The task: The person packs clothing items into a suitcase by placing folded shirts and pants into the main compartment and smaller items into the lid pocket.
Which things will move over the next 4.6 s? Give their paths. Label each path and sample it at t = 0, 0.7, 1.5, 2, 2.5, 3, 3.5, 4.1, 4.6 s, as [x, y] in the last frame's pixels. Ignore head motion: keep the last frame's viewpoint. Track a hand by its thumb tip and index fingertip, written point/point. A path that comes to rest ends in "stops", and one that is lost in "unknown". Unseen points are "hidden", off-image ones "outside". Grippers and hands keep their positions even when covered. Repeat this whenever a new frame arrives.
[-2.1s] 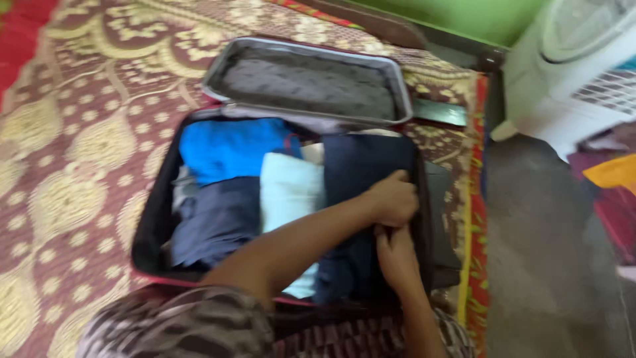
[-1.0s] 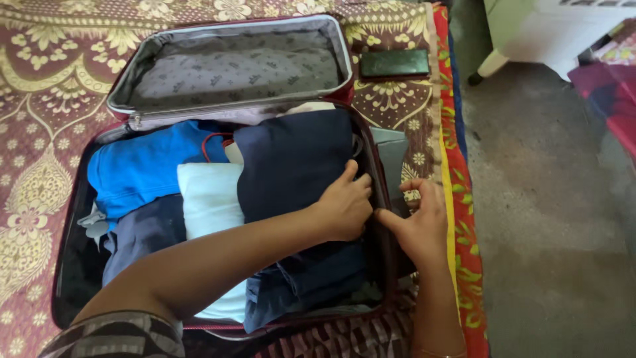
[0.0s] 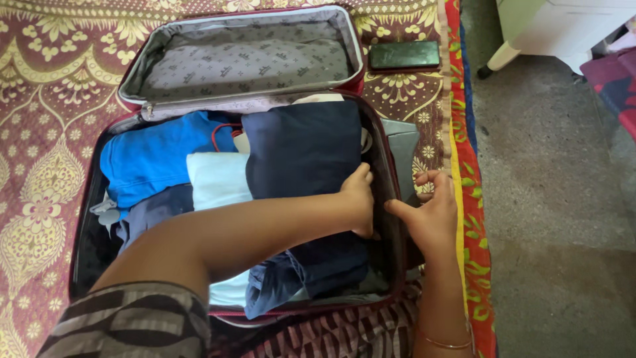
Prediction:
folded navy trousers: [304, 189] [292, 185] [294, 188] [288, 186] [287, 190] [299, 190] [296, 195] stops
left hand: [367, 226]/[361, 209] [363, 203]/[357, 194] [371, 219]/[362, 197] [361, 216]/[357, 214] [364, 214]/[358, 212] [379, 209]/[376, 201] [374, 208]/[380, 187] [374, 223]/[377, 214] [372, 235]/[372, 227]
right hand: [389, 202]/[421, 181] [398, 201]/[432, 186] [396, 204]/[435, 186] [401, 206]/[436, 185] [401, 206]/[438, 188] [397, 206]/[433, 188] [396, 206]/[434, 189] [395, 208]/[431, 192] [392, 207]/[423, 184]

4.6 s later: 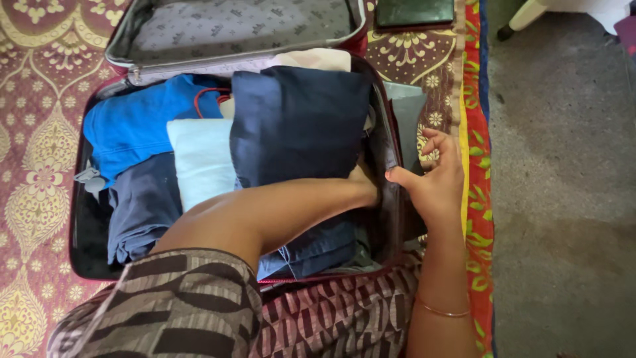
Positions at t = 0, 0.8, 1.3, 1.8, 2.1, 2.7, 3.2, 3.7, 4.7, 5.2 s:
folded navy trousers: [298, 164] [317, 155] stops
grey suitcase strap with ring buckle: hidden hidden [387, 231] [389, 217] [414, 135] [252, 120] [267, 154] [333, 136] [321, 158] [294, 154]
left hand: [374, 205]/[375, 198] [387, 178]/[384, 156] [379, 262]/[375, 255] [369, 266]/[366, 251] [310, 152]/[293, 91] [330, 155]/[316, 107] [241, 180]/[249, 163] [314, 126]/[324, 134] [304, 140]/[317, 147] [262, 142]/[274, 140]
right hand: [391, 173]/[424, 149] [402, 165]/[427, 154] [364, 170]/[376, 150] [391, 171]/[402, 170] [446, 111]/[427, 110] [197, 119]/[200, 114] [287, 159]/[276, 143] [363, 146]/[353, 121] [365, 143]/[363, 126] [361, 185]/[356, 161]

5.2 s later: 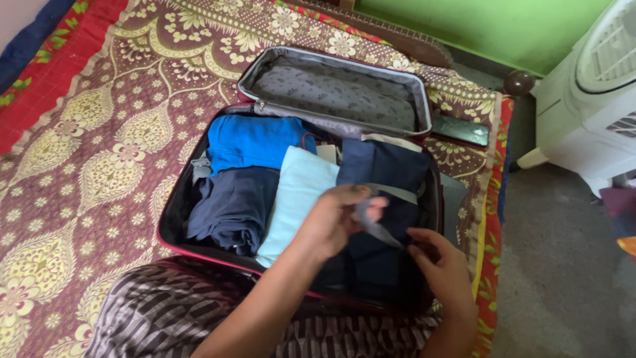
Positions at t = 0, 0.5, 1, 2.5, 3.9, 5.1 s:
grey suitcase strap with ring buckle: [372, 209] [405, 206] [411, 204] [344, 193] [325, 183] [326, 184]
left hand: [360, 193]/[368, 194] [383, 207]/[391, 201] [413, 180]/[422, 184] [312, 193]/[324, 193] [206, 159]/[208, 157] [192, 171]/[201, 166]
right hand: [410, 249]/[411, 229] [403, 228]/[411, 213] [417, 252]/[420, 239] [328, 193]/[330, 189] [316, 178]/[314, 178] [315, 178]/[314, 180]

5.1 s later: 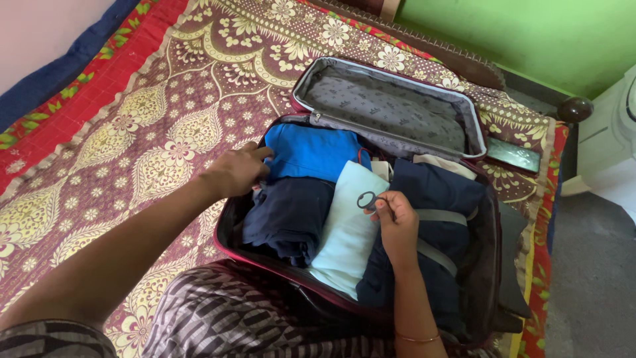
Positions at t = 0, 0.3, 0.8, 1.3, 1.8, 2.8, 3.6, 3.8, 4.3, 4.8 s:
grey suitcase strap with ring buckle: [388, 207] [387, 208] [385, 206] [390, 211] [386, 209] [466, 233] [472, 231] [473, 231] stops
grey suitcase strap with disc buckle: [260, 179] [264, 177] [320, 205] [286, 186] [267, 198] [258, 190] [278, 181] [272, 163] [261, 166] [261, 169]
left hand: [253, 183]/[260, 178] [266, 173]/[268, 177] [356, 205]/[357, 212] [276, 181]/[281, 178] [269, 189]/[255, 194] [262, 173]/[259, 180] [279, 177]/[282, 177] [295, 173]/[296, 169] [265, 164]/[264, 149] [260, 157]/[266, 148]
right hand: [377, 199]/[375, 201] [379, 200]/[375, 200] [379, 201]/[375, 198] [385, 203]/[384, 205] [384, 201]/[383, 204] [460, 223]/[463, 211] [282, 155]/[285, 141] [278, 155]/[286, 142] [287, 195]/[298, 173] [275, 248]/[267, 232]

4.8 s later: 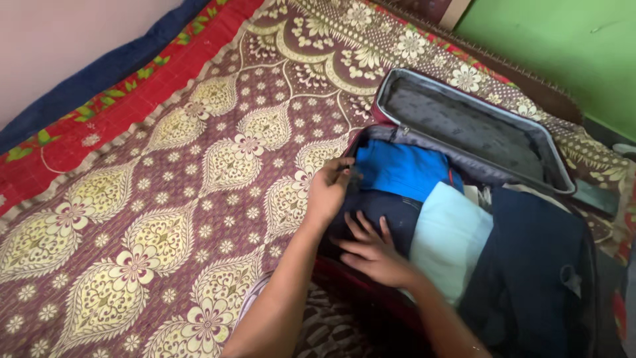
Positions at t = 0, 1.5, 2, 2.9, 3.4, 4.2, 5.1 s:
grey suitcase strap with disc buckle: [350, 181] [357, 180] [364, 183] [355, 185] [354, 184] [352, 181] [354, 176]
left hand: [348, 168]/[353, 159] [350, 174]/[358, 164] [359, 180]/[367, 170] [354, 187]/[360, 181] [352, 189]/[357, 184] [355, 183]/[359, 177] [343, 165]/[344, 153]
right hand: [346, 263]/[338, 244] [517, 222]/[528, 209] [481, 206]/[500, 196] [463, 331]/[503, 267] [477, 256]/[509, 190] [502, 193]/[552, 198] [356, 195]/[356, 194]

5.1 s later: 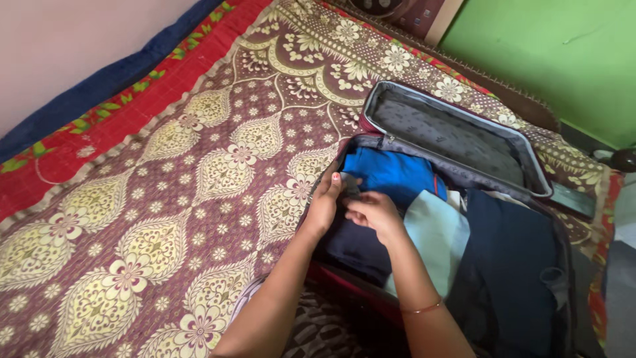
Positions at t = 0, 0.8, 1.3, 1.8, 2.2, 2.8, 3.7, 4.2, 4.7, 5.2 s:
grey suitcase strap with disc buckle: [348, 185] [357, 188] [354, 185] [357, 187] [354, 189] [365, 199] [355, 194] [364, 198] [360, 193] [382, 200]
left hand: [337, 173]/[338, 162] [348, 203]/[350, 186] [346, 193]/[342, 193] [345, 197]/[348, 184] [345, 182]/[352, 193] [351, 206]/[360, 201] [347, 201]/[358, 182] [358, 202]/[366, 184] [349, 200]/[363, 177] [343, 191]/[352, 178]
right hand: [349, 203]/[349, 203] [374, 187]/[374, 178] [359, 186]/[354, 178] [354, 170]/[356, 180] [370, 172]/[368, 191] [375, 199]/[373, 202] [354, 194]/[356, 189] [374, 193]/[374, 185] [369, 196]/[369, 191] [393, 206]/[390, 209]

